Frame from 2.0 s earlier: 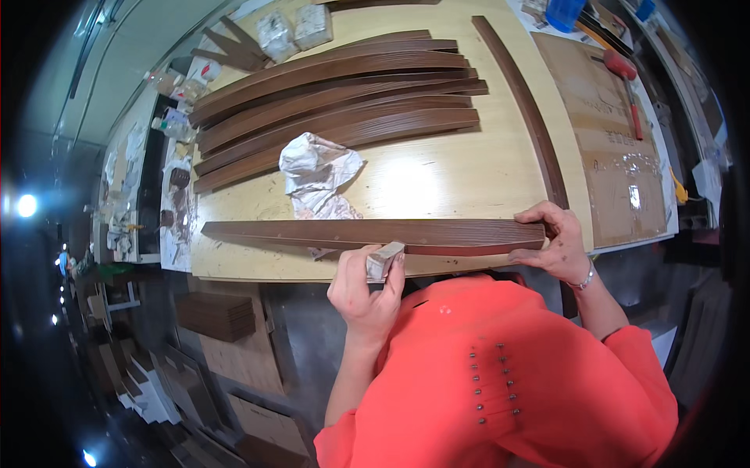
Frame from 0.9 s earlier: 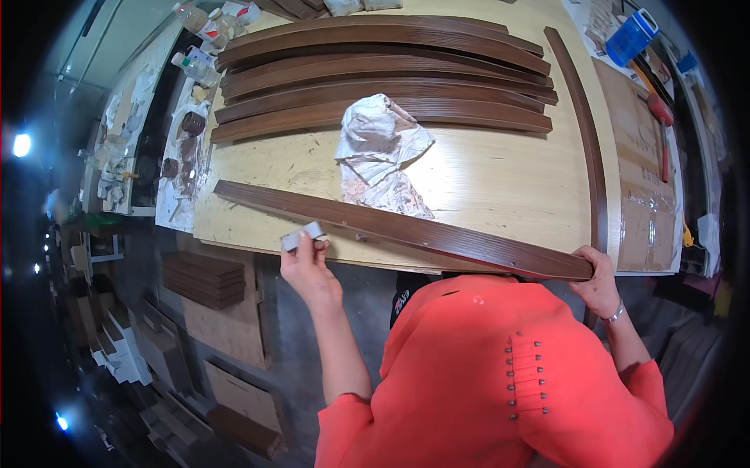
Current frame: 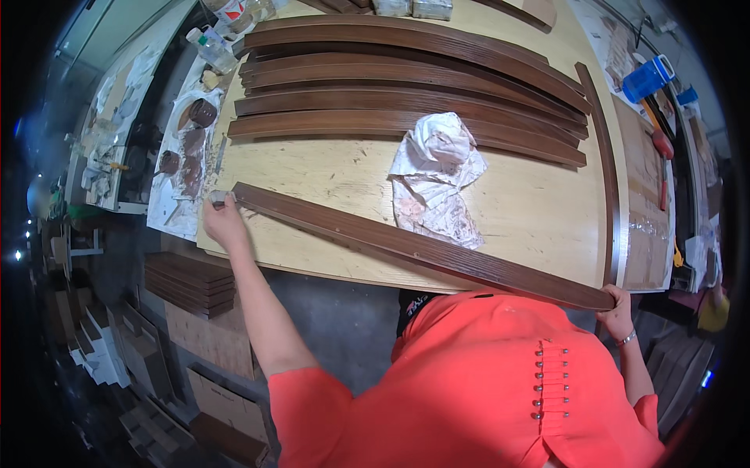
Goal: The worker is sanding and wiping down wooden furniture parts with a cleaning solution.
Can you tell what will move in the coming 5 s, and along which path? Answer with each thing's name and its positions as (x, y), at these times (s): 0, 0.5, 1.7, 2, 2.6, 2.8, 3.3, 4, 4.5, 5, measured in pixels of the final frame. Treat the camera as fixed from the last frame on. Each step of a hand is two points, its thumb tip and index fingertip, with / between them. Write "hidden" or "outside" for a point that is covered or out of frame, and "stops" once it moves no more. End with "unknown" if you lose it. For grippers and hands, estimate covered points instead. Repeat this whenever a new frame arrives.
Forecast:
tapered brown wooden leg: (430, 253) (428, 245) (460, 246) (458, 247) (454, 243) (447, 242) (442, 240) (439, 242) (432, 240) (418, 224)
small gray sanding block: (223, 198) (205, 223) (179, 190) (178, 191) (197, 197) (201, 206) (211, 212) (268, 212) (238, 202) (390, 243)
left hand: (228, 196)/(221, 200) (208, 222)/(202, 223) (188, 187)/(183, 190) (182, 188)/(177, 193) (187, 201)/(197, 198) (191, 209)/(201, 202) (211, 214)/(203, 206) (275, 215)/(256, 213) (245, 201)/(233, 201) (398, 247)/(379, 239)
right hand: (599, 313)/(600, 303) (598, 304)/(602, 294) (622, 309)/(629, 292) (620, 312)/(627, 295) (621, 310)/(627, 296) (620, 307)/(625, 294) (618, 309)/(623, 294) (617, 311)/(624, 296) (616, 308)/(620, 294) (610, 287)/(614, 276)

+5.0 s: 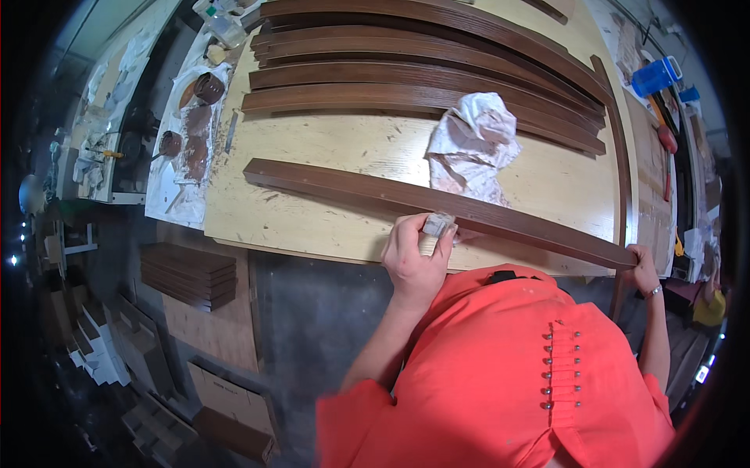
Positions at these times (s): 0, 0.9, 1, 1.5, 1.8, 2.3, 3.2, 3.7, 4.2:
tapered brown wooden leg: (439, 207) (533, 241) (553, 248) (603, 252) (591, 248) (609, 256) (570, 242) (486, 221) (467, 218)
small gray sanding block: (438, 225) (583, 270) (603, 276) (626, 273) (584, 277) (634, 279) (574, 245) (328, 163) (233, 154)
left hand: (446, 229)/(428, 220) (584, 269)/(584, 267) (604, 274)/(606, 272) (625, 274)/(628, 271) (585, 277)/(584, 277) (633, 277)/(639, 278) (578, 248)/(572, 249) (343, 162)/(325, 168) (243, 148)/(228, 157)
right hand: (625, 271)/(629, 261) (614, 281)/(610, 257) (612, 284)/(609, 255) (623, 280)/(615, 260) (620, 278)/(611, 270) (621, 293)/(619, 275) (615, 289)/(616, 271) (609, 290)/(617, 270) (626, 287)/(627, 270)

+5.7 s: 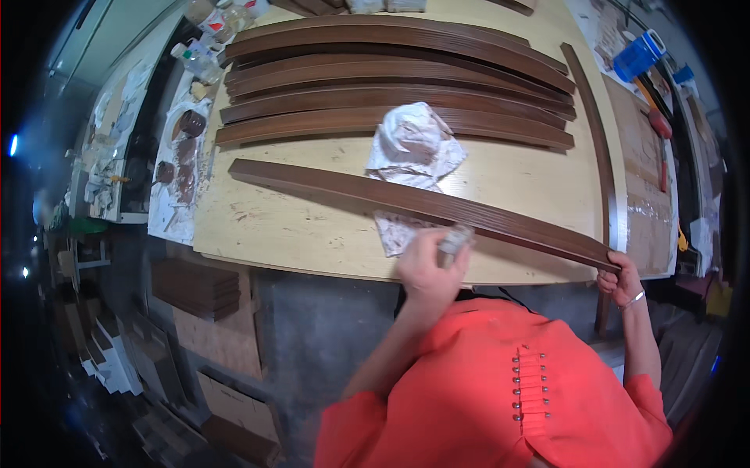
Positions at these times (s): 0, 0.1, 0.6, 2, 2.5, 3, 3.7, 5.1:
tapered brown wooden leg: (428, 206) (427, 206) (481, 223) (523, 262) (480, 248) (463, 243) (424, 216) (437, 230)
small gray sanding block: (455, 242) (394, 218) (581, 282) (593, 314) (510, 276) (414, 249) (222, 226) (231, 224)
stained white rag: (414, 154) (414, 154) (414, 154) (414, 154) (414, 154) (414, 154) (414, 154) (571, 282)
left hand: (444, 236)/(425, 228) (398, 214)/(378, 216) (568, 277)/(561, 273) (549, 288)/(543, 295) (450, 247)/(428, 249) (378, 224)/(361, 233) (221, 232)/(220, 220) (538, 294)/(552, 279)
right hand: (612, 253)/(612, 270) (613, 253)/(611, 270) (610, 250)/(608, 270) (599, 286)/(595, 296) (593, 285)/(589, 295) (593, 287)/(591, 299) (610, 269)/(605, 273) (590, 281)/(593, 289)

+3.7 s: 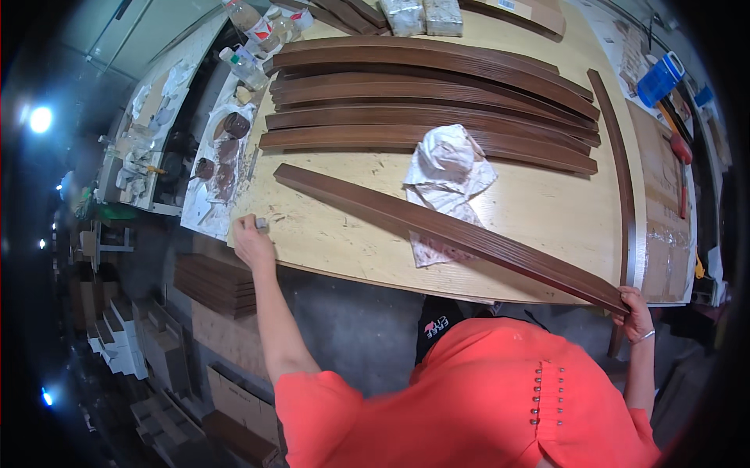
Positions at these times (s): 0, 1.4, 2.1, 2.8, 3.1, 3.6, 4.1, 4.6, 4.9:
tapered brown wooden leg: (451, 232) (480, 248) (522, 266) (524, 272) (527, 273) (522, 271) (522, 268) (524, 262) (517, 263)
stained white rag: (446, 181) (584, 298) (434, 208) (437, 211) (435, 211) (416, 206) (434, 207) (540, 262) (506, 257)
left hand: (255, 230)/(255, 218) (553, 309)/(566, 294) (461, 255)/(438, 215) (458, 259)/(442, 218) (456, 257)/(441, 221) (421, 241)/(418, 214) (450, 252)/(438, 216) (532, 297)/(549, 278) (500, 295)/(517, 276)
right hand: (625, 291)/(621, 295) (604, 301)/(607, 309) (603, 321)/(612, 317) (603, 327)/(614, 320) (602, 328)/(611, 321) (598, 326)/(606, 322) (599, 322)/(608, 321) (603, 315)/(605, 320) (591, 320)/(592, 325)

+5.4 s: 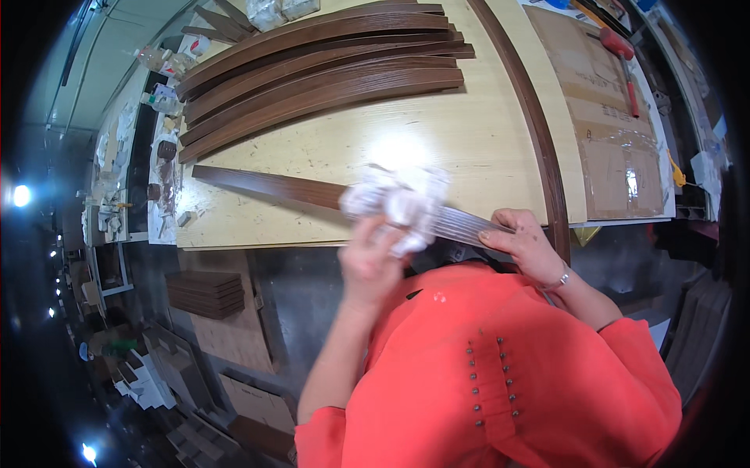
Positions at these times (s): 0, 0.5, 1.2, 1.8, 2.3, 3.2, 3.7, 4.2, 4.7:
tapered brown wooden leg: (328, 195) (345, 185) (319, 197) (317, 207) (318, 204) (285, 168) stops
stained white rag: (396, 204) (481, 230) (378, 176) (389, 199) (400, 198) (378, 237) (299, 208) (241, 204) (220, 201)
left hand: (392, 249)/(400, 231) (441, 257)/(449, 251) (392, 225)/(367, 193) (413, 250)/(391, 207) (419, 241)/(403, 206) (316, 266)/(329, 242) (206, 246)/(220, 230) (172, 208)/(176, 201) (221, 200)/(225, 193)
right hand: (482, 233)/(493, 245) (487, 183)/(466, 189) (457, 231)/(467, 248) (459, 252)/(475, 255) (459, 245)/(476, 255) (427, 235)/(405, 180) (371, 136)/(367, 139) (242, 184)/(236, 169) (179, 168)/(180, 170)

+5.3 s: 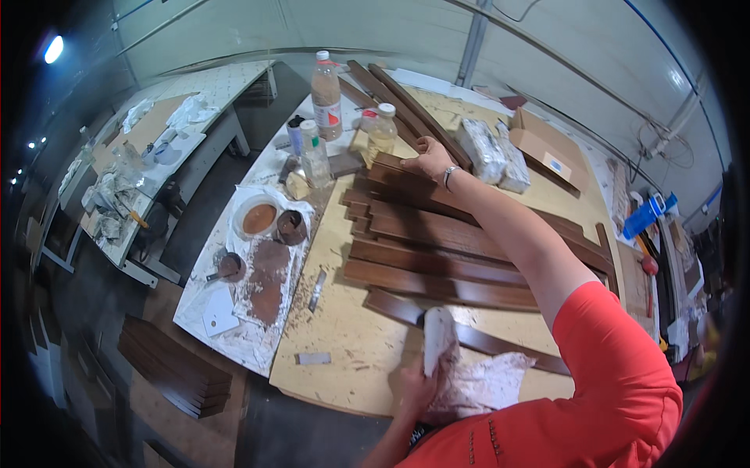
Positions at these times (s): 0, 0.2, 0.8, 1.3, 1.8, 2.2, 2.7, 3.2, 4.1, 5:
tapered brown wooden leg: (472, 338) (472, 338) (472, 338) (472, 338) (472, 338) (472, 338) (472, 338) (472, 338) (498, 348) (612, 370)
stained white rag: (466, 374) (469, 368) (460, 366) (457, 365) (467, 366) (468, 362) (472, 362) (466, 359) (462, 380) (628, 369)
clear bottle of yellowish liquid with white cap: (381, 136) (380, 134) (457, 116) (477, 302) (482, 304) (486, 286) (462, 121) (420, 134) (436, 142) (436, 142)
left hand: (440, 362)/(433, 359) (446, 374)/(438, 367) (433, 359)/(424, 351) (425, 326)/(420, 308) (440, 329)/(432, 303) (439, 329)/(432, 303) (455, 355)/(451, 334) (465, 360)/(460, 337) (421, 351)/(419, 335) (622, 392)/(646, 374)
right hand: (400, 165)/(416, 144) (376, 150)/(397, 125) (459, 114)/(459, 84) (490, 321)/(472, 288) (497, 317)/(487, 291) (497, 306)/(486, 277) (450, 127)/(457, 102) (412, 144)/(426, 125) (585, 383)/(588, 363) (638, 378)/(641, 364)

